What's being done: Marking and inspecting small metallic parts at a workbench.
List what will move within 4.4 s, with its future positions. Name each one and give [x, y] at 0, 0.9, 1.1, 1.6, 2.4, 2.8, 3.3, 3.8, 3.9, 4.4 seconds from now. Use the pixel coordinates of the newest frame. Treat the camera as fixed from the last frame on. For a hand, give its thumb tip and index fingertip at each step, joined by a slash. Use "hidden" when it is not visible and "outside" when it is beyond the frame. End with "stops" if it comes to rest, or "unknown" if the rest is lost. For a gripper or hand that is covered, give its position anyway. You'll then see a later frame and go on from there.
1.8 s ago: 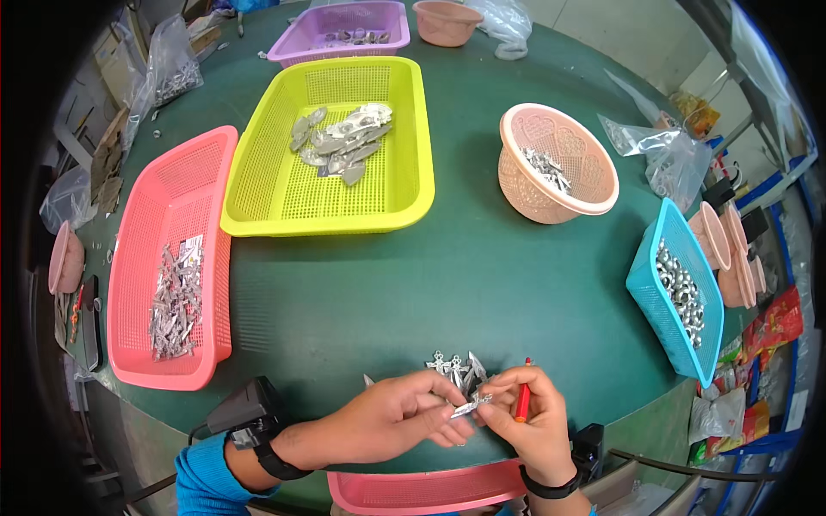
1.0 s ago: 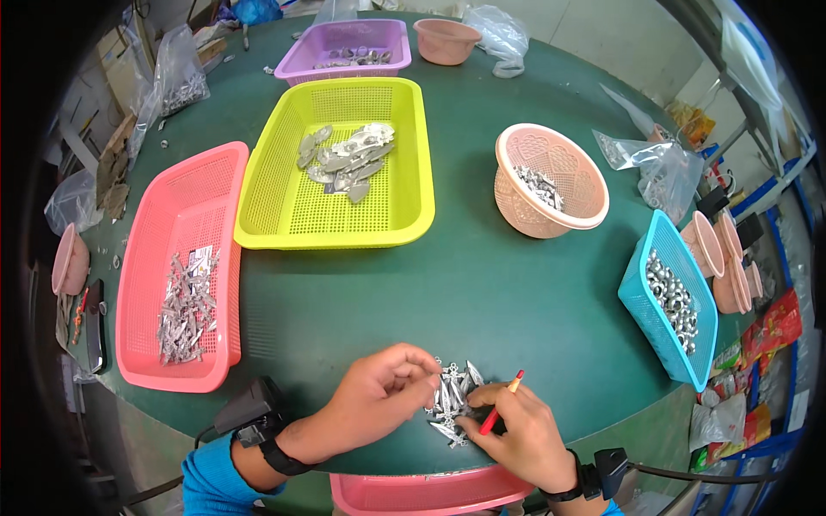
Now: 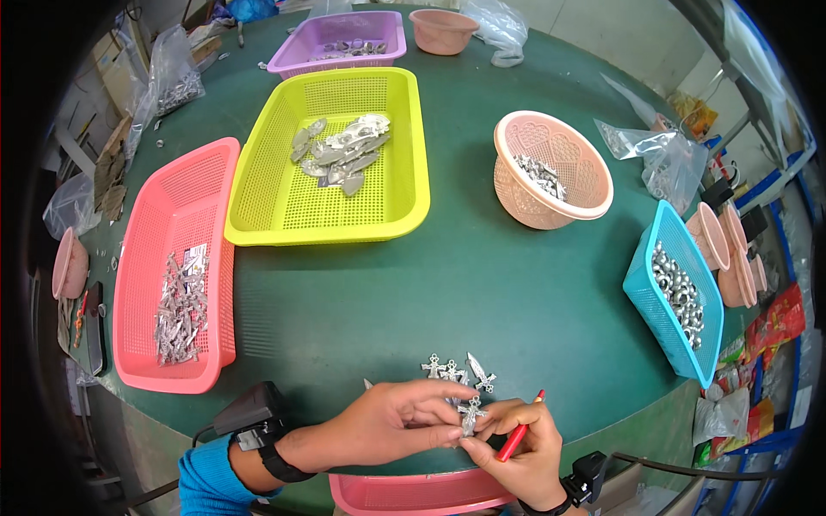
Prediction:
red pencil: [520, 428] [506, 428] [507, 428] [507, 429] [530, 418] [523, 419] [513, 420] stops
small metal sword pendant: [470, 417] [460, 427] [460, 425] [456, 427] [467, 422] [460, 419] [454, 427] [456, 426] [456, 426] [458, 434]
left hand: [455, 432]/[472, 394] [448, 412]/[456, 419] [448, 410]/[455, 418] [446, 406]/[456, 417] [445, 412]/[460, 397] [444, 403]/[458, 392] [445, 409]/[455, 400] [446, 413]/[457, 401] [447, 412]/[458, 401] [451, 422]/[469, 405]
right hand: [464, 445]/[500, 426] [459, 454]/[487, 432] [458, 455]/[485, 431] [458, 455]/[485, 432] [478, 440]/[509, 422] [467, 453]/[499, 423] [462, 455]/[488, 424] stops

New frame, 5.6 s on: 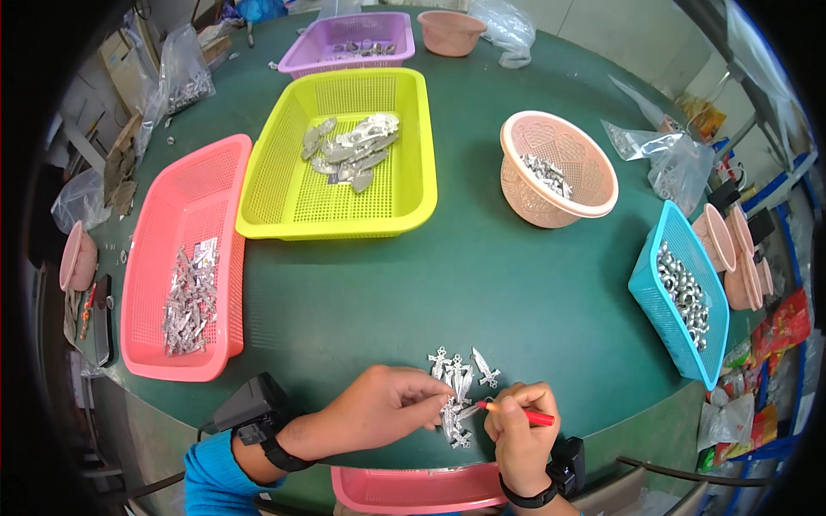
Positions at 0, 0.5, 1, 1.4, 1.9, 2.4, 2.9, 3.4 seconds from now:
red pencil: [519, 413] [524, 428] [519, 395] [530, 400] stops
small metal sword pendant: [377, 378] [377, 378] [381, 381] [475, 381] [493, 400] stops
left hand: [439, 405]/[451, 397] [158, 321]/[154, 305] [379, 396]/[384, 379] [488, 405]/[483, 394] [494, 402]/[508, 382] [487, 391]/[493, 373] [483, 392]/[489, 377] [484, 390]/[489, 379]
right hand: [498, 403]/[507, 403] [492, 432]/[497, 416] [487, 409]/[497, 392] [483, 424]/[505, 392] [493, 419]/[508, 379] [491, 427]/[510, 378] [498, 424]/[507, 389] [502, 421]/[503, 391]

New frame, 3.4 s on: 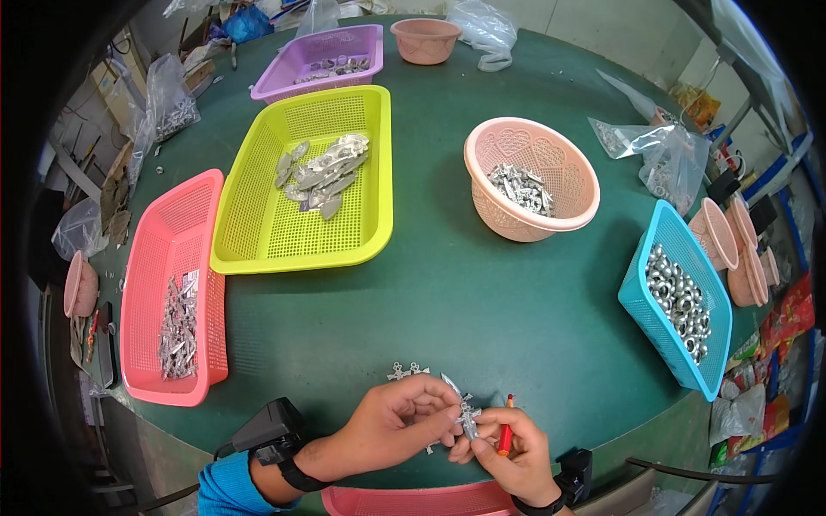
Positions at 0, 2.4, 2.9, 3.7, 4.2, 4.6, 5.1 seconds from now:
red pencil: [507, 427] [511, 423] [509, 424] [652, 359] [497, 411] [529, 398] [536, 388]
small metal sword pendant: [469, 422] [466, 427] [466, 425] [595, 325] hidden hidden hidden
small metal sword pendant: [448, 430] [448, 430] [448, 430] [448, 430] [448, 430] [474, 414] [473, 411]
left hand: [451, 418]/[457, 405] [453, 409]/[459, 404] [452, 410]/[461, 404] [428, 376]/[443, 389] [429, 372]/[445, 386] [456, 408]/[457, 409] [470, 435]/[478, 405]
right hand: [475, 445]/[475, 416] [472, 450]/[479, 426] [473, 449]/[478, 427] [589, 368]/[609, 354] [478, 433]/[471, 418] [493, 424]/[503, 402] [492, 416]/[500, 390]

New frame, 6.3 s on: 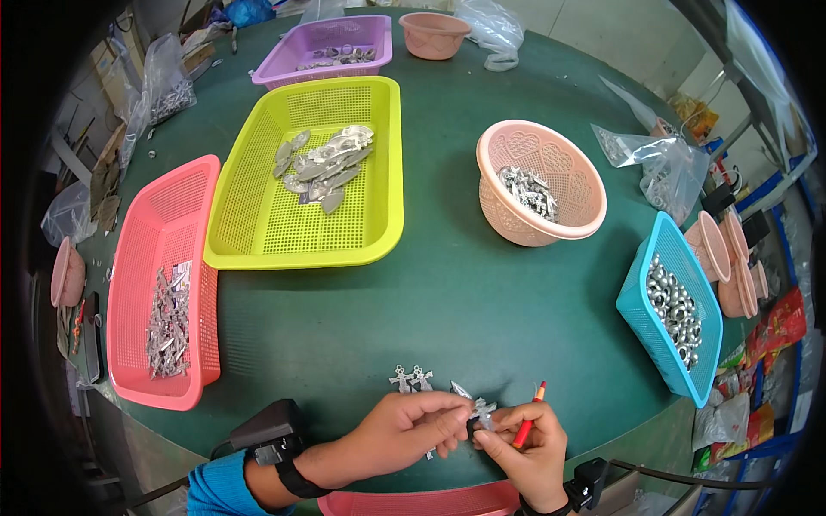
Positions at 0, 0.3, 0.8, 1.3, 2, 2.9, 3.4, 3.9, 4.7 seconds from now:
red pencil: [530, 417] [528, 424] [524, 424] [535, 423] [537, 427] [525, 432] [524, 432] [519, 431] [514, 432]
small metal sword pendant: [483, 414] [479, 415] [474, 418] [474, 424] [473, 421] [474, 423] [474, 424] [472, 425] [471, 434]
right hand: [480, 435]/[503, 420] [475, 439]/[503, 427] [479, 442]/[500, 429] [486, 441]/[509, 429] [481, 444]/[504, 430] [487, 449]/[496, 435] [482, 450]/[493, 436] [479, 449]/[489, 435] [478, 455]/[483, 440]

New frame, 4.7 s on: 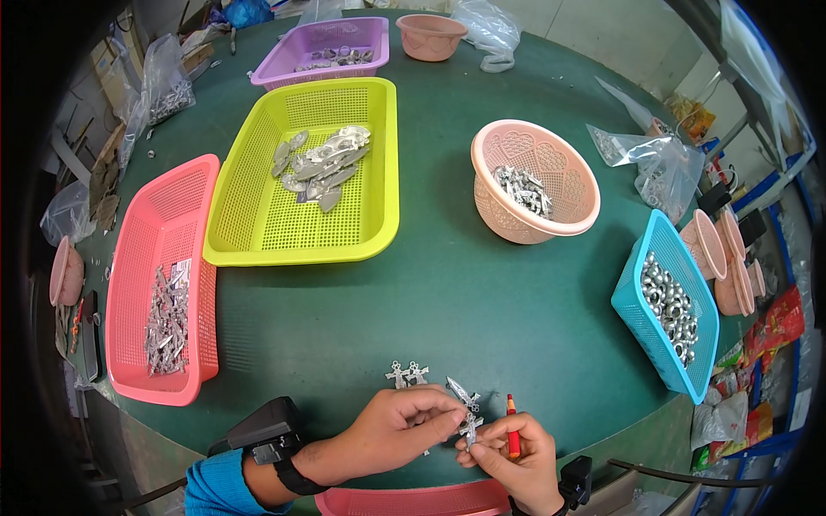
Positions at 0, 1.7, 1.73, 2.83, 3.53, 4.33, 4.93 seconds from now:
red pencil: [512, 427] [497, 440] [500, 440] [509, 402] [543, 409] [532, 427] [519, 422]
small metal sword pendant: [461, 392] [461, 392] [461, 392] [461, 392] [493, 423] [473, 426] [467, 423]
left hand: [457, 419]/[467, 415] [454, 419]/[455, 424] [453, 419]/[454, 423] [347, 406]/[351, 387] [452, 424]/[459, 416] [457, 428]/[465, 426] [452, 418]/[458, 418]
right hand: [477, 450]/[482, 435] [471, 431]/[482, 432] [473, 432]/[484, 432] [471, 417]/[492, 393] [495, 417]/[519, 403] [486, 442]/[510, 422] [478, 439]/[502, 423]

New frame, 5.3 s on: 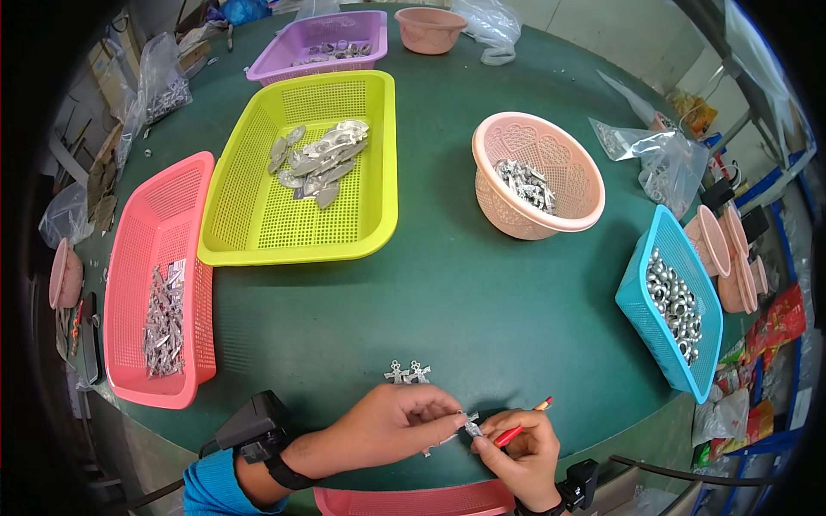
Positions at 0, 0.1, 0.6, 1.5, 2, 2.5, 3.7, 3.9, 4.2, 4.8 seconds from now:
red pencil: [521, 424] [521, 424] [542, 416] [534, 418] stops
left hand: [457, 422]/[461, 417] [457, 421]/[461, 415] [459, 426]/[469, 414] [452, 416]/[460, 400] [447, 410]/[447, 388] [301, 480]/[306, 487] [335, 452]/[343, 457] [336, 452]/[342, 456] [335, 452]/[341, 457] [337, 464]/[326, 461]
right hand: [480, 441]/[503, 423] [481, 440]/[503, 423] [488, 440]/[520, 423] [478, 444]/[508, 419] [480, 439]/[506, 416] [487, 440]/[511, 416] [486, 439]/[512, 417] [485, 440]/[511, 417] [484, 438]/[509, 417] [483, 428]/[502, 411]

